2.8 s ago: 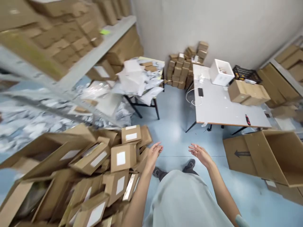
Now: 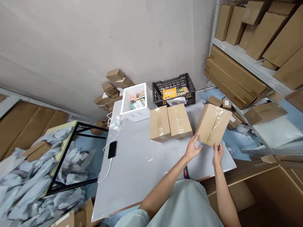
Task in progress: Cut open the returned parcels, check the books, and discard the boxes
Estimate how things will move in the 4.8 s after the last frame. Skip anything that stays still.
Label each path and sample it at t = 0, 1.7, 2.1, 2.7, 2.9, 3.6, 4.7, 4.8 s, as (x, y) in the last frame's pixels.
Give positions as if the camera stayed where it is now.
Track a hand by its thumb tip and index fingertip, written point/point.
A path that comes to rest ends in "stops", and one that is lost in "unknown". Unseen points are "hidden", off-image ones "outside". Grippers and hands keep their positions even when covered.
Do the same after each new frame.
taped cardboard parcel with white label: (213, 125) (153, 166) (152, 168) (152, 171) (153, 171) (142, 179) (150, 178) (149, 175)
left hand: (201, 147)/(199, 134) (137, 189)/(139, 182) (134, 188)/(135, 181) (130, 189)/(134, 184) (131, 191)/(137, 186) (118, 195)/(125, 187) (137, 202)/(139, 197) (135, 202)/(137, 195)
right hand: (216, 143)/(216, 141) (170, 173)/(174, 169) unknown

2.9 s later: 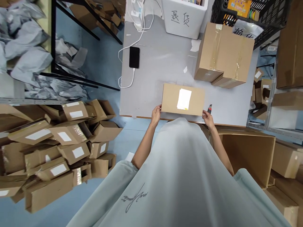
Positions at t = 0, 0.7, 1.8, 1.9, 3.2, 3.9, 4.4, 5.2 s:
taped cardboard parcel with white label: (183, 100) (181, 100) (179, 104) (180, 100) (185, 103) (182, 103) (191, 103) (182, 105)
left hand: (159, 106)/(163, 105) (154, 102)/(158, 100) (162, 116)/(162, 113) (162, 114)/(163, 111) (163, 105)/(161, 102) (162, 100)/(160, 99) (164, 99)/(164, 103) (169, 98)/(168, 95)
right hand: (202, 114)/(201, 111) (200, 110)/(202, 106) (192, 119)/(193, 114) (197, 116)/(197, 109) (205, 110)/(204, 107) (201, 104)/(199, 105) (212, 106)/(210, 106) (201, 104)/(199, 107)

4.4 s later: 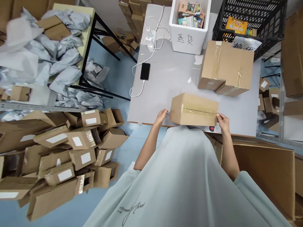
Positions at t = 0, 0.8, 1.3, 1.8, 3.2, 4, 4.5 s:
taped cardboard parcel with white label: (195, 110) (186, 112) (190, 106) (185, 105) (170, 102) (182, 106) (180, 107)
left hand: (168, 106)/(169, 110) (172, 104)/(172, 102) (170, 99)/(171, 95) (169, 105)/(165, 100) (150, 102)/(148, 98) (164, 105)/(167, 108) (166, 106)/(167, 106)
right hand: (216, 113)/(214, 114) (205, 111)/(203, 114) (212, 115)/(213, 117) (204, 113)/(204, 116) (192, 109)/(192, 111) (199, 116)/(203, 114) (199, 118)/(200, 115)

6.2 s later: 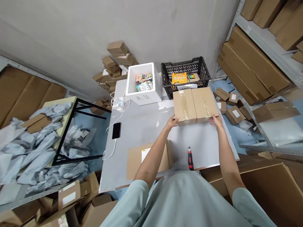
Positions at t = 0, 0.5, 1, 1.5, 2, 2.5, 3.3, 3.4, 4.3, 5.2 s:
taped cardboard parcel with white label: (149, 160) (149, 160) (150, 159) (151, 157) (146, 165) (142, 167) (142, 166) (142, 165) (141, 166) (157, 161)
red and black utility knife: (190, 159) (190, 159) (176, 150) (175, 162) (166, 153) (136, 169) (133, 169) (133, 169) (151, 166) (185, 155)
left hand: (182, 116)/(178, 114) (156, 139)/(152, 133) (128, 150)/(140, 151) (132, 163)/(133, 153) (135, 171)/(134, 157) (132, 173)/(137, 160) (133, 172)/(138, 159) (133, 172)/(138, 158) (131, 173)/(137, 159) (139, 167)/(140, 157)
right hand: (211, 112)/(214, 113) (189, 151)/(195, 147) (176, 143)/(177, 146) (176, 155)/(178, 157) (163, 149)/(170, 148) (137, 168)/(146, 165) (135, 168)/(144, 165) (135, 168)/(144, 164) (151, 164)/(157, 162) (185, 157)/(189, 157)

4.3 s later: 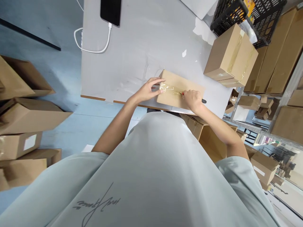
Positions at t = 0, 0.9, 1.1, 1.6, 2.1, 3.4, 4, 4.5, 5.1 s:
taped cardboard parcel with white label: (180, 91) (181, 94) (179, 94) (176, 93) (194, 94) (200, 92) stops
red and black utility knife: (190, 96) (206, 102) (203, 101) (201, 96) (216, 86) (190, 99) (191, 103) (191, 98) (191, 106)
left hand: (164, 91)/(165, 81) (166, 90)/(162, 81) (163, 89)/(159, 79) (152, 75)/(145, 71) (180, 82)/(176, 78) (186, 86)/(188, 80) (187, 85)/(191, 79) stops
right hand: (186, 94)/(185, 96) (204, 104)/(203, 105) (201, 100)/(199, 102) (202, 93)/(196, 99) (217, 83)/(212, 85) (191, 103)/(192, 96) (192, 107)/(192, 104) (191, 101)/(191, 96) (193, 109)/(191, 108)

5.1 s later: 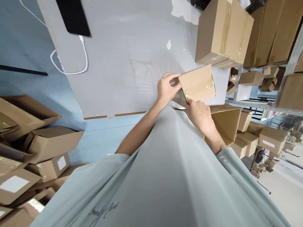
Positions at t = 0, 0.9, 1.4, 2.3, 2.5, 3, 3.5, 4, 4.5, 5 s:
taped cardboard parcel with white label: (196, 86) (202, 85) (195, 84) (194, 82) (194, 81) (195, 81) (196, 83) (195, 83) (174, 88) (188, 88)
red and black utility knife: (188, 103) (215, 94) (212, 93) (209, 86) (208, 86) (208, 82) (208, 90) (215, 95) (193, 91) hidden
left hand: (181, 83)/(182, 75) (200, 78)/(197, 68) (210, 80)/(204, 71) (207, 81)/(202, 72) (207, 81)/(202, 73) (208, 81)/(204, 72) (210, 82)/(204, 74) (206, 82)/(200, 72) (163, 85)/(152, 69) (167, 85)/(164, 78)
right hand: (191, 106)/(189, 104) (212, 93)/(210, 96) (213, 92)/(207, 91) (211, 89)/(208, 82) (211, 90)/(207, 82) (209, 84)/(205, 79) (210, 92)/(206, 89) (214, 95)/(211, 95) (189, 87)/(191, 91) unknown

